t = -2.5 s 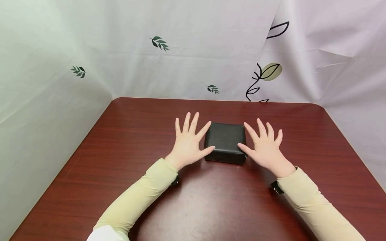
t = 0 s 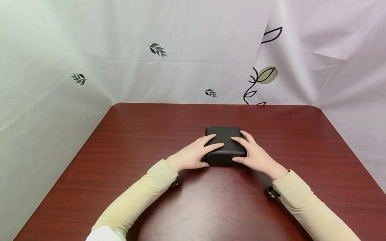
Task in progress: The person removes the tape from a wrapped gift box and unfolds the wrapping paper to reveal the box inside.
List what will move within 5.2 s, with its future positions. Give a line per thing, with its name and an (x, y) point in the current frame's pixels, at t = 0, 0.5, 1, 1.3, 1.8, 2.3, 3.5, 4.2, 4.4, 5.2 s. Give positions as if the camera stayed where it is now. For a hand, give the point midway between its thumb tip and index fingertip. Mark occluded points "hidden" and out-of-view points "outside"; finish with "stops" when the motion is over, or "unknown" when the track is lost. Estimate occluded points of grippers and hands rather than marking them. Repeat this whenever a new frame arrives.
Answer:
gift box wrapped in black paper: (225, 145) (226, 142) (225, 139) (225, 136) (226, 138) (227, 138) (218, 138) stops
left hand: (213, 157) (210, 147) (206, 140) (202, 134) (199, 123) (204, 130) (195, 132) stops
right hand: (231, 149) (235, 138) (241, 141) (242, 139) (244, 125) (243, 125) (234, 132) (232, 132) stops

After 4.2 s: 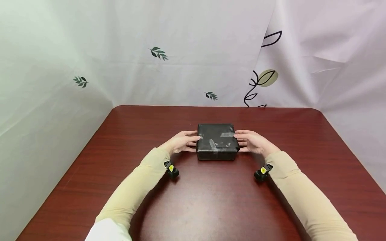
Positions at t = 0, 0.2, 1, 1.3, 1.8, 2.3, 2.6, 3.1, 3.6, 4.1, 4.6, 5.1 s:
left hand: (196, 135) (196, 134) (196, 134) (196, 135) (195, 128) (209, 133) (214, 139) (213, 143) (213, 144) unknown
right hand: (232, 134) (232, 134) (232, 133) (232, 133) (236, 129) (232, 123) (225, 126) (222, 129) (219, 132) (220, 135) stops

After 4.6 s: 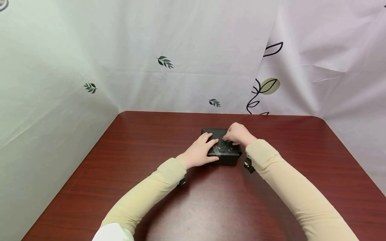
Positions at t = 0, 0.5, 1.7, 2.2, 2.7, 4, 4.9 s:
right hand: (223, 141) (225, 141) (231, 140) (234, 140) (238, 136) (244, 135) (253, 139)

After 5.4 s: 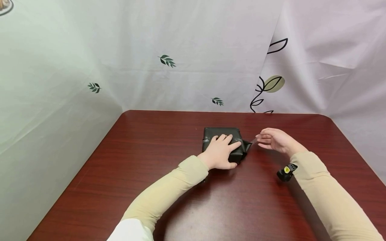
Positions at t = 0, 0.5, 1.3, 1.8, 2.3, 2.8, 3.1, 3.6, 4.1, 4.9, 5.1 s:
gift box wrapped in black paper: (223, 145) (223, 146) (224, 146) (223, 145) (223, 145) (225, 149) (226, 150) (230, 150) stops
left hand: (238, 154) (238, 155) (237, 151) (222, 140) (212, 142) (211, 154) (211, 156) (221, 163) (234, 142) stops
right hand: (260, 133) (266, 131) (244, 141) (239, 143) (235, 144) (237, 141) (236, 138) (233, 134) (234, 134) (238, 128) (241, 125)

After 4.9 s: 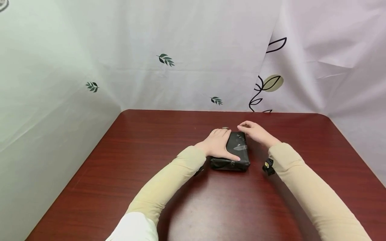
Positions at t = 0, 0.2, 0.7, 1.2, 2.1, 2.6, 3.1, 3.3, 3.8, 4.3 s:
right hand: (237, 127) (240, 124) (238, 146) (235, 150) (235, 151) (235, 151) (235, 150) (235, 149) (243, 143) (246, 144)

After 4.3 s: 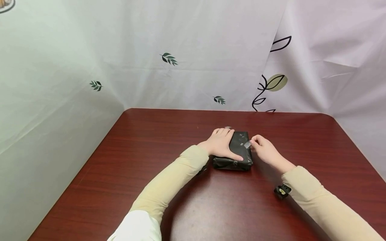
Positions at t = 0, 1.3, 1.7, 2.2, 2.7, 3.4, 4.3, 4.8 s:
right hand: (249, 144) (257, 147) (260, 147) (260, 147) (249, 155) (246, 153) (247, 149) (244, 144)

